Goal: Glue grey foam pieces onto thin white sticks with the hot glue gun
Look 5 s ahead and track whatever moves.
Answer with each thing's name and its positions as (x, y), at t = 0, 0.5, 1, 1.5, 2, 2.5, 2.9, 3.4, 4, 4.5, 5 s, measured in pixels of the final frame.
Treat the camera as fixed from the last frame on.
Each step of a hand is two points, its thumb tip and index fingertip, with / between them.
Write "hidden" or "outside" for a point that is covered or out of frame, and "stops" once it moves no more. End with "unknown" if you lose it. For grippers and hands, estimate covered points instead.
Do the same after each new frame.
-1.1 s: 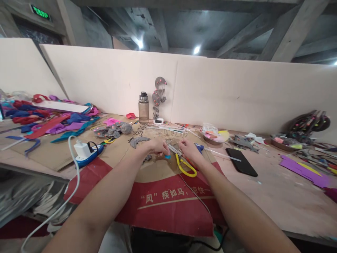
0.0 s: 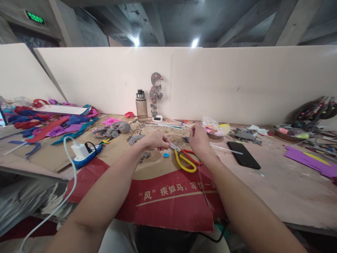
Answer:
small turquoise foam piece: (166, 155) (166, 155) (166, 155) (166, 155) (168, 155) (172, 136) (173, 135) (173, 134) (175, 136) (177, 135) (174, 134)
left hand: (171, 148)/(170, 149) (179, 140)/(177, 141) (176, 136)/(172, 140) (175, 140)/(173, 139) (165, 157)/(167, 155) (175, 136)/(170, 136) (175, 136)/(171, 136) (176, 134)/(171, 135) (176, 138)/(174, 138) (177, 137)/(175, 138) (176, 135)/(172, 136)
right hand: (193, 130)/(190, 131) (191, 127)/(190, 130) (183, 134)/(182, 136) (177, 140)/(176, 143) (178, 143)/(177, 147) (176, 135)/(178, 137) (178, 136)/(177, 140) (178, 136)/(178, 138) (179, 138)/(178, 140) (180, 138)/(180, 140) unknown

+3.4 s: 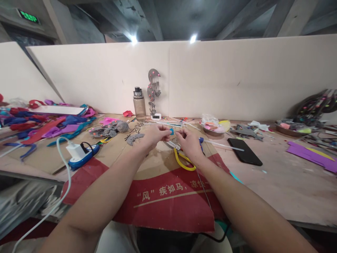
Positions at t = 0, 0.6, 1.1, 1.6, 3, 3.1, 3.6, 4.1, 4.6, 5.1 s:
small turquoise foam piece: (172, 131) (174, 134) (175, 133) (173, 131) (173, 132) (174, 132) (174, 133) (169, 128) (168, 126) (176, 132)
left hand: (174, 132)/(170, 133) (175, 136)/(173, 136) (176, 135)/(174, 136) (174, 132)/(171, 134) (178, 134)/(175, 135) (178, 135)/(175, 135) (177, 135)/(175, 137) (171, 129)/(170, 131) (168, 125)/(169, 127) (176, 133)/(175, 134)

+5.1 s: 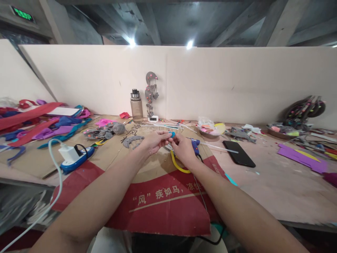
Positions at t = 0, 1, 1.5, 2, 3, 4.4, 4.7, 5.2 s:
small turquoise foam piece: (173, 134) (162, 126) (160, 126) (160, 127) (161, 128) (170, 130) (172, 131) (166, 126)
long thin grey cord: (196, 183) (194, 178) stops
blue hot glue gun: (195, 145) (185, 133) (185, 116) (180, 127) (179, 128) (187, 137) (179, 139) (179, 139)
left hand: (173, 135)/(172, 136) (162, 127)/(162, 128) (162, 127)/(161, 128) (163, 127)/(160, 129) (165, 128)/(162, 130) (171, 131)/(171, 133) (173, 132)/(171, 133) (167, 127)/(166, 128)
right hand: (171, 141)/(170, 142) (186, 142)/(186, 141) (181, 127)/(186, 122) (178, 135)/(178, 132) (179, 136)/(178, 128) (187, 141)/(190, 142) (181, 134)/(182, 131) (175, 127)/(176, 130)

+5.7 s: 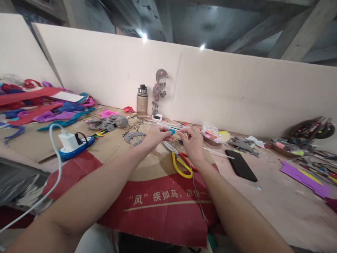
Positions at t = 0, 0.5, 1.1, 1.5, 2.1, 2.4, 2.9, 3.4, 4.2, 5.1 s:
small turquoise foam piece: (172, 131) (174, 134) (175, 135) (175, 136) (175, 137) (176, 137) (176, 138) (175, 138) (175, 138) (175, 140)
left hand: (174, 133)/(172, 134) (177, 135)/(174, 136) (177, 138)/(177, 138) (175, 137)/(176, 139) stops
right hand: (180, 131)/(179, 133) (180, 135)/(179, 136) (181, 135)/(179, 137) (179, 136)/(178, 138) (181, 134)/(180, 137) (180, 134)/(179, 138) (180, 135)/(180, 139) (180, 134)/(181, 139) (177, 135)/(179, 140) (177, 136)/(180, 141)

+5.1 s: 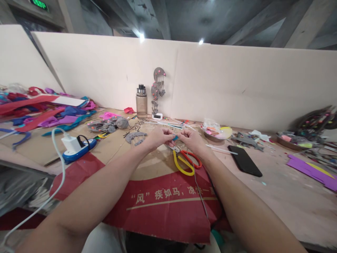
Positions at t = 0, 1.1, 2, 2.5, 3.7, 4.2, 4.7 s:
small turquoise foam piece: (175, 138) (176, 137) (175, 137) (176, 137) (167, 125) (153, 111) (163, 117)
long thin grey cord: (197, 185) (197, 185) (197, 185) (197, 185) (198, 186) (181, 180) (178, 177)
blue hot glue gun: hidden (199, 143) (199, 143) (199, 143) (199, 143) (191, 142) (187, 135)
left hand: (176, 137)/(175, 138) (176, 136)/(175, 138) (174, 136)/(174, 139) (177, 136)/(178, 138) (168, 124)/(166, 125) (153, 108)/(152, 110) (162, 115)/(161, 116)
right hand: (177, 134)/(180, 139) (179, 132)/(181, 137) (178, 133)/(180, 138) (180, 132)/(181, 137) (173, 136)/(170, 141) (190, 141)/(196, 140) unknown

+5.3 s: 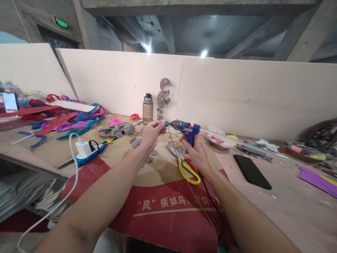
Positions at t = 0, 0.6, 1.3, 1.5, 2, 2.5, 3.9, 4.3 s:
small turquoise foam piece: (166, 124) (168, 125) (167, 125) (167, 124) (166, 123) (167, 124) (170, 127) (177, 134)
blue hot glue gun: (187, 130) (187, 130) (188, 130) (188, 130) (187, 130) (188, 130) hidden (203, 150)
left hand: (167, 123)/(165, 124) (169, 124)/(168, 126) (168, 123)/(167, 125) (167, 123)/(166, 124) (166, 121)/(165, 123) (167, 123)/(166, 124) (169, 128)/(170, 128) (175, 135)/(177, 134)

